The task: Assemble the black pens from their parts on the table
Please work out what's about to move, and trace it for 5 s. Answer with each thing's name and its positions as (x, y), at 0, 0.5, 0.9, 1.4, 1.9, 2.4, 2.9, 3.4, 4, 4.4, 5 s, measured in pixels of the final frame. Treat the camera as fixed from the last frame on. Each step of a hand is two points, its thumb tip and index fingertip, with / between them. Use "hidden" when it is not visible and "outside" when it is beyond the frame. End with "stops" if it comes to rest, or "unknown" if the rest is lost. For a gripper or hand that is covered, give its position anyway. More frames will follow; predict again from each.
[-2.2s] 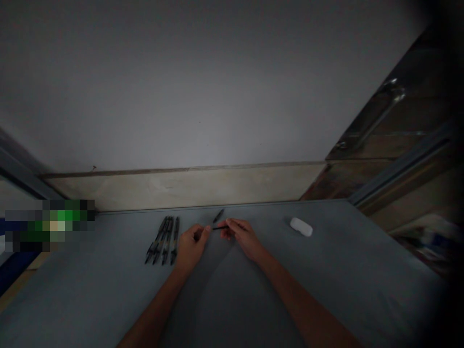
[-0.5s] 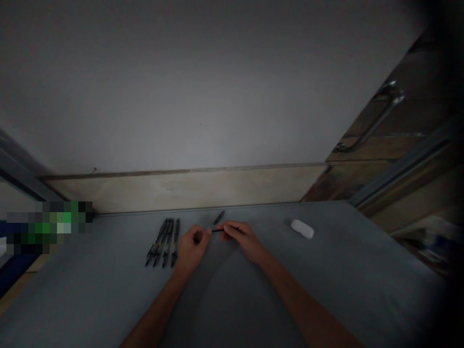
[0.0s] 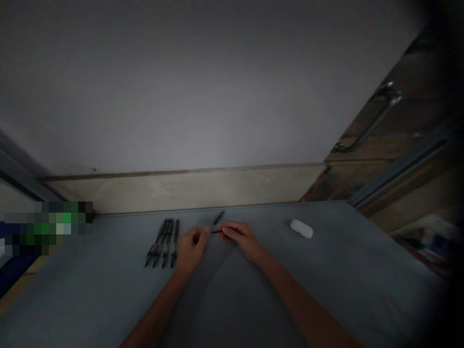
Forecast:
black pen with grip section: (199, 237) (198, 237) (198, 237) (199, 237) (199, 238) (198, 238) (200, 238) (199, 239) (200, 238) (203, 242) (214, 235)
left hand: (210, 226)/(199, 242) (208, 226)/(200, 242) (209, 227)/(200, 243) (210, 227)/(200, 244) (211, 228)/(201, 244) (210, 227)/(201, 244) (210, 228)/(200, 244) (210, 230)/(202, 243) (212, 231)/(206, 240) (210, 230)/(208, 248) (210, 236)/(213, 243)
right hand: (219, 226)/(215, 230) (223, 221)/(216, 228) (225, 219)/(216, 228) (225, 219)/(219, 230) (226, 218)/(218, 229) (225, 218)/(219, 228) (225, 218)/(218, 228) (225, 218)/(218, 229) (224, 218)/(219, 230) (227, 216)/(222, 231) (216, 226)/(217, 240)

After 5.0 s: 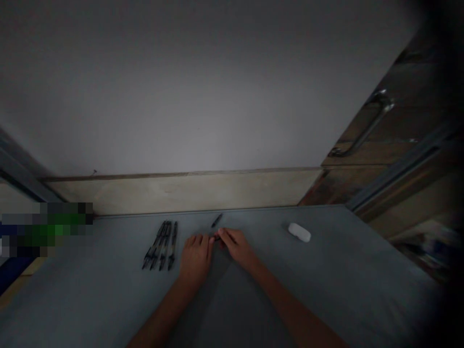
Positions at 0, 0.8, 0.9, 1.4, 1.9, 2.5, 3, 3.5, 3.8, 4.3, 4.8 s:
black pen with grip section: (212, 238) (202, 244) (202, 244) (201, 244) (206, 242) (204, 243) (201, 243) (203, 243) (207, 239) (211, 238) (214, 240)
black pen upper barrel: (217, 220) (217, 220) (217, 220) (217, 219) (221, 229) (231, 220) (224, 226) (222, 228) (216, 235) (219, 232) hidden
left hand: (208, 238)/(211, 245) (208, 236)/(205, 249) (207, 234)/(205, 250) (204, 233)/(205, 247) (210, 238)/(206, 250) (208, 236)/(205, 251) (206, 235)/(203, 251) (206, 235)/(204, 250) (204, 240)/(208, 244) (207, 241)/(212, 243) (209, 244)/(215, 244)
right hand: (214, 228)/(215, 243) (217, 234)/(206, 222) (226, 225)/(209, 219) (224, 239)/(207, 224) (227, 231)/(215, 225) (229, 215)/(231, 218) (225, 220)/(224, 223) (219, 223)/(218, 228) (208, 236)/(208, 241) (211, 230)/(214, 239) (214, 227)/(220, 243)

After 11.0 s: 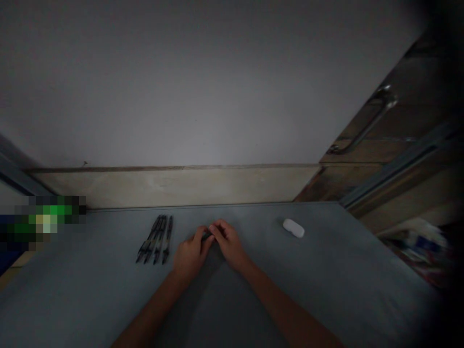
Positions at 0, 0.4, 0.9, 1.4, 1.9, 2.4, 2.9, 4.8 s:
black pen with grip section: (206, 234) (210, 232) (205, 233) (206, 233) (204, 231) (195, 225) (216, 231) (229, 225)
black pen upper barrel: hidden hidden hidden hidden hidden (203, 225) (228, 221) (239, 214)
left hand: (205, 237)/(208, 234) (204, 238)/(208, 238) (203, 234)/(205, 232) (204, 236)/(207, 234) (204, 232)/(207, 235) (192, 219)/(190, 221) (217, 237)/(210, 249) (81, 226)/(84, 228)
right hand: (208, 224)/(211, 233) (210, 223)/(218, 238) (206, 227)/(203, 228) (207, 226)/(214, 235) (206, 225)/(209, 232) (203, 229)/(201, 218) (226, 210)/(227, 221) (241, 203)/(241, 218)

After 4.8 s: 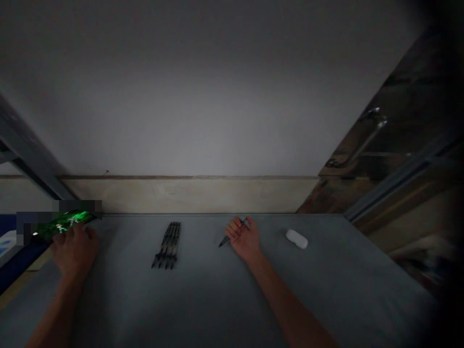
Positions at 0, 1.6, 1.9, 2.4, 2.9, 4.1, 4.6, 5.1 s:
black pen with grip section: (232, 234) (232, 232) (232, 233) (234, 232) (230, 237) (226, 238) stops
left hand: (94, 229)/(96, 232) (117, 219)/(108, 215) (165, 223)/(165, 219) (204, 230)/(215, 243) (209, 233)/(223, 249) unknown
right hand: (243, 213)/(244, 227) (246, 217)/(248, 229) (246, 218)/(246, 228) (247, 217)/(247, 228) (240, 219)/(244, 233) (238, 220)/(240, 234) stops

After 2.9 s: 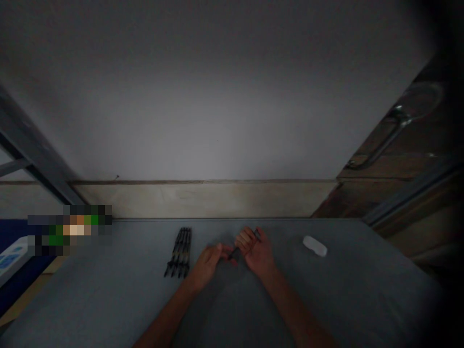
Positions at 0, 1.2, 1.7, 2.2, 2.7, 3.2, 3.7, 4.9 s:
black pen with grip section: (243, 244) (239, 245) (237, 246) (238, 246) (237, 247) (228, 251) (208, 241) (194, 250)
black pen upper barrel: (254, 234) (250, 235) (248, 235) (249, 234) (248, 236) (238, 240) (216, 244) hidden
right hand: (253, 224)/(257, 239) (251, 225)/(254, 241) (248, 226)/(253, 240) (248, 225)/(252, 240) (246, 224)/(251, 241) (247, 218)/(239, 236) (217, 245)/(215, 246) (190, 256)/(193, 263)

